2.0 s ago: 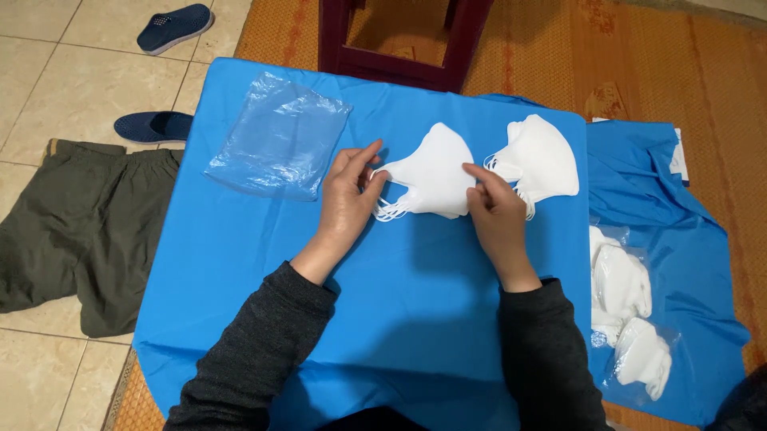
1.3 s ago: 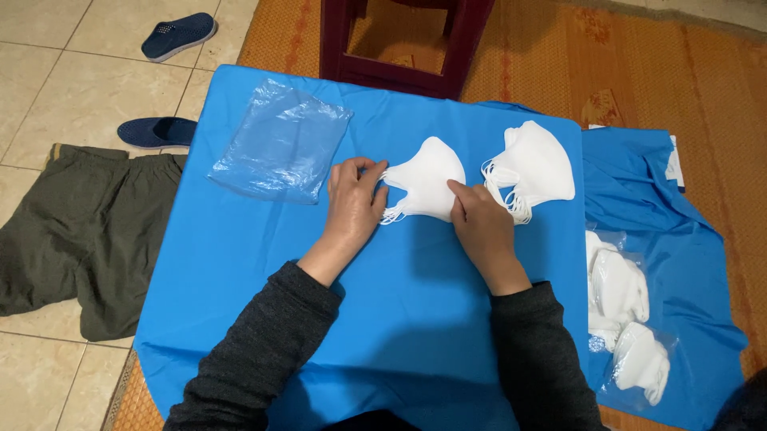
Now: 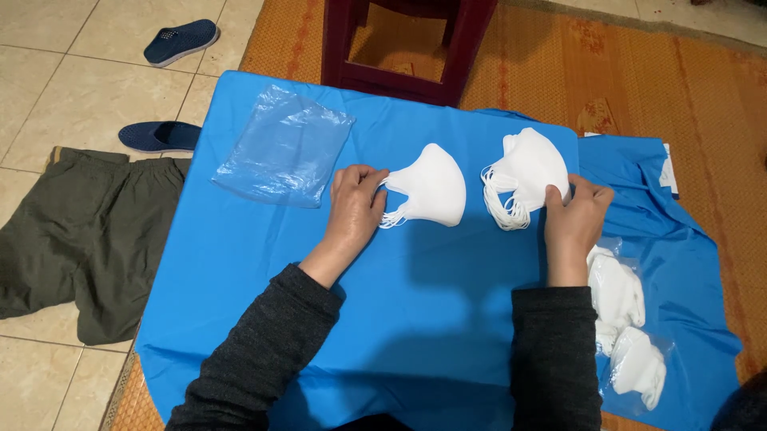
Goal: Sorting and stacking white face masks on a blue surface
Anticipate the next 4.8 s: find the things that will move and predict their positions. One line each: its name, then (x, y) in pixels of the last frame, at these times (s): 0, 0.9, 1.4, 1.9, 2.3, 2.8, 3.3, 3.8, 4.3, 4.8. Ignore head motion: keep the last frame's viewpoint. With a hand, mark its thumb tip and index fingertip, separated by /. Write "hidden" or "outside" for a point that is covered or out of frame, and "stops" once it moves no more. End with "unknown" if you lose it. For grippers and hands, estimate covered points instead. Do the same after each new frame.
white face mask: (535, 166) (537, 165) (490, 176) (449, 176) (442, 177) (432, 185) stops
left hand: (380, 193)/(386, 176) (386, 195)/(385, 173) (412, 200)/(390, 143) (398, 193)/(395, 158) (381, 183)/(386, 157) (380, 191)/(383, 168) (387, 197)/(383, 171) stops
right hand: (554, 190)/(572, 182) (569, 184)/(574, 183) (533, 190)/(543, 186) (482, 199)/(488, 174) (471, 199)/(463, 183) (462, 200)/(452, 185) (487, 192)/(484, 180) (545, 191)/(574, 180) (565, 183)/(571, 185) (571, 189)/(573, 186)

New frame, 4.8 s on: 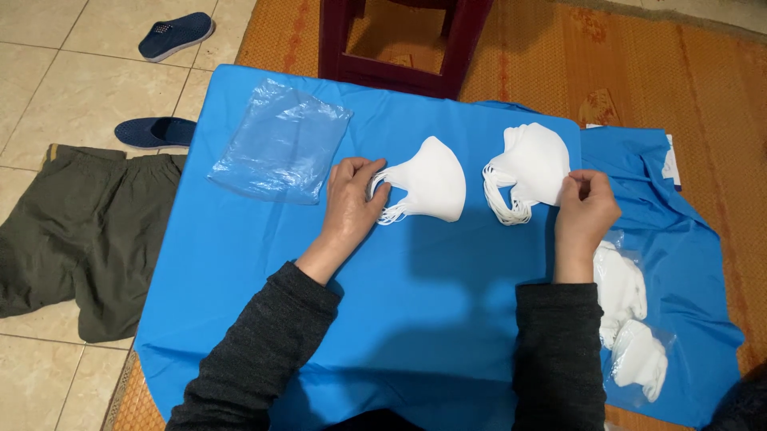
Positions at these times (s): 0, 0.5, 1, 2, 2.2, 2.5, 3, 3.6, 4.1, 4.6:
white face mask: (537, 163) (523, 159) (451, 167) (433, 175) (433, 175) (433, 175) (433, 175) (433, 175) (433, 175) hidden
white face mask: hidden hidden (539, 161) (539, 161) (539, 161) (535, 163) (534, 162) (539, 159) (468, 181) (445, 174)
left hand: (387, 186)/(382, 164) (405, 191)/(390, 148) (391, 183)/(386, 147) (383, 187)/(383, 164) (387, 188)/(385, 165) (388, 187)/(386, 164) (389, 189)/(387, 166) (387, 188)/(386, 166) (414, 204)/(388, 140) (384, 180)/(381, 146)
right hand: (572, 181)/(574, 177) (564, 177)/(572, 180) (487, 190)/(487, 177) (507, 181)/(505, 168) (558, 183)/(577, 163) (550, 186)/(572, 176) (552, 185)/(569, 177) (576, 177)/(579, 169) (501, 193)/(495, 178) (475, 186)/(469, 171)

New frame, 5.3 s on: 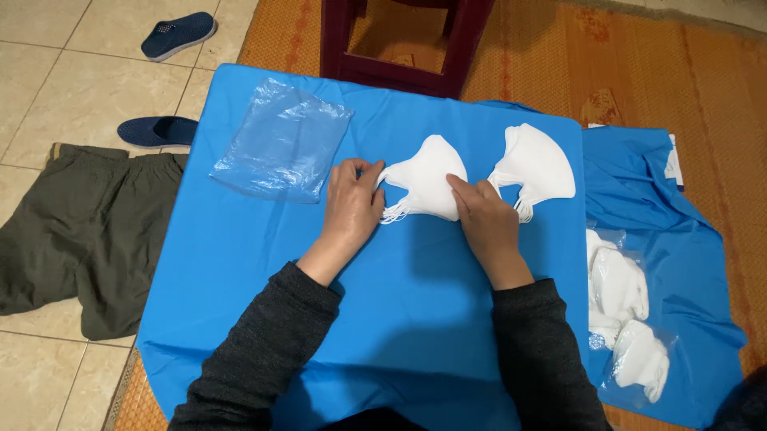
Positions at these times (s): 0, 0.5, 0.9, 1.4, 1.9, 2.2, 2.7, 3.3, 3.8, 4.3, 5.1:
white face mask: (541, 163) (541, 163) (532, 164) (532, 161) (531, 161) (531, 161) (535, 160) (527, 161) (456, 178) (433, 178) (432, 179)
left hand: (378, 191)/(379, 164) (383, 188)/(380, 163) (383, 188)/(382, 165) (384, 188)/(382, 165) (383, 187)/(383, 165) (383, 188)/(383, 167) (383, 188)/(382, 166) (392, 180)/(382, 158) (417, 220)/(411, 159) (384, 179)/(383, 152) (396, 194)/(384, 162)
right hand: (457, 193)/(451, 177) (545, 180)/(572, 162) (544, 184)/(572, 174) (546, 182)/(570, 176) (548, 183)/(566, 181) (546, 184)/(562, 186) (557, 183)/(573, 150) (556, 179)/(563, 157) (500, 199)/(506, 170) (464, 198)/(462, 175) (458, 193)/(457, 178)

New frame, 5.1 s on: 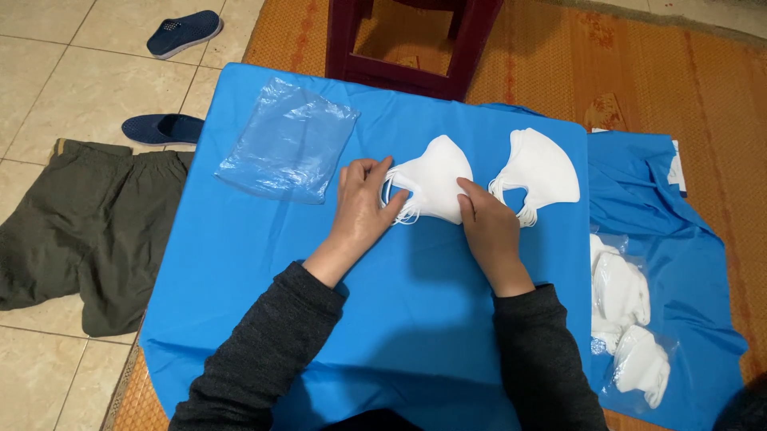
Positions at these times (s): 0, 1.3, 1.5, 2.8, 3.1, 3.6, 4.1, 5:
white face mask: (545, 168) (545, 168) (537, 163) (543, 163) (546, 159) (487, 171) (449, 171) (441, 178)
left hand: (400, 194)/(389, 162) (390, 188)/(388, 162) (389, 187)/(387, 162) (388, 189)/(387, 164) (390, 189)/(388, 163) (423, 205)/(407, 146) (386, 177)/(387, 148) (388, 188)/(385, 162)
right hand: (462, 194)/(461, 179) (554, 185)/(580, 169) (551, 187)/(572, 178) (570, 179)/(575, 178) (579, 174)/(585, 170) (523, 184)/(526, 173) (479, 190)/(480, 165) (498, 188)/(496, 171)

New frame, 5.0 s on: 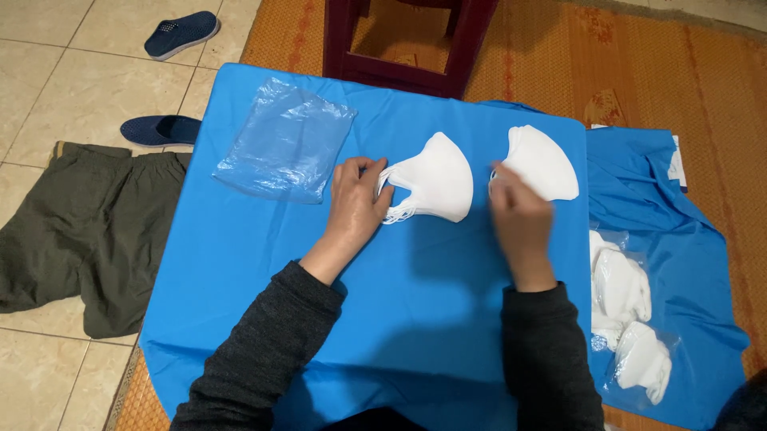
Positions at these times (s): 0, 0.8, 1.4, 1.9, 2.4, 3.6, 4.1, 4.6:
white face mask: (545, 162) (539, 162) (536, 163) (547, 163) (465, 174) (440, 180) stops
left hand: (387, 188)/(383, 162) (389, 182)/(388, 158) (389, 182)/(389, 159) (394, 185)/(392, 160) (417, 206)/(406, 155) (390, 188)/(384, 161) stops
right hand: (497, 187)/(494, 170) (556, 185)/(581, 163) (552, 188)/(566, 182) (555, 196)/(565, 156) (491, 201)/(488, 175) (496, 182)/(496, 169) (553, 188)/(579, 177) (551, 187)/(573, 180)

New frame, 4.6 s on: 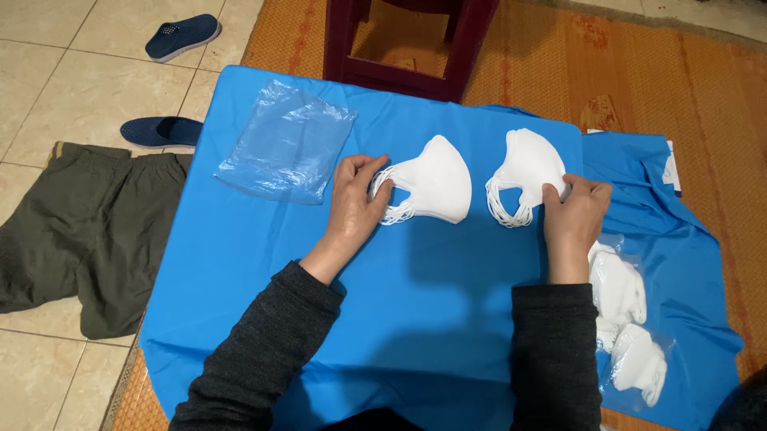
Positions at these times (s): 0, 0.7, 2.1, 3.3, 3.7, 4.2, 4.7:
white face mask: (533, 165) (532, 166) (445, 174) (438, 181) stops
right hand: (548, 189)/(570, 181) (547, 189)/(563, 189) (474, 188)/(472, 169) (547, 189)/(577, 167) (543, 190)/(574, 171) (543, 191)/(567, 182) (542, 192)/(554, 192)

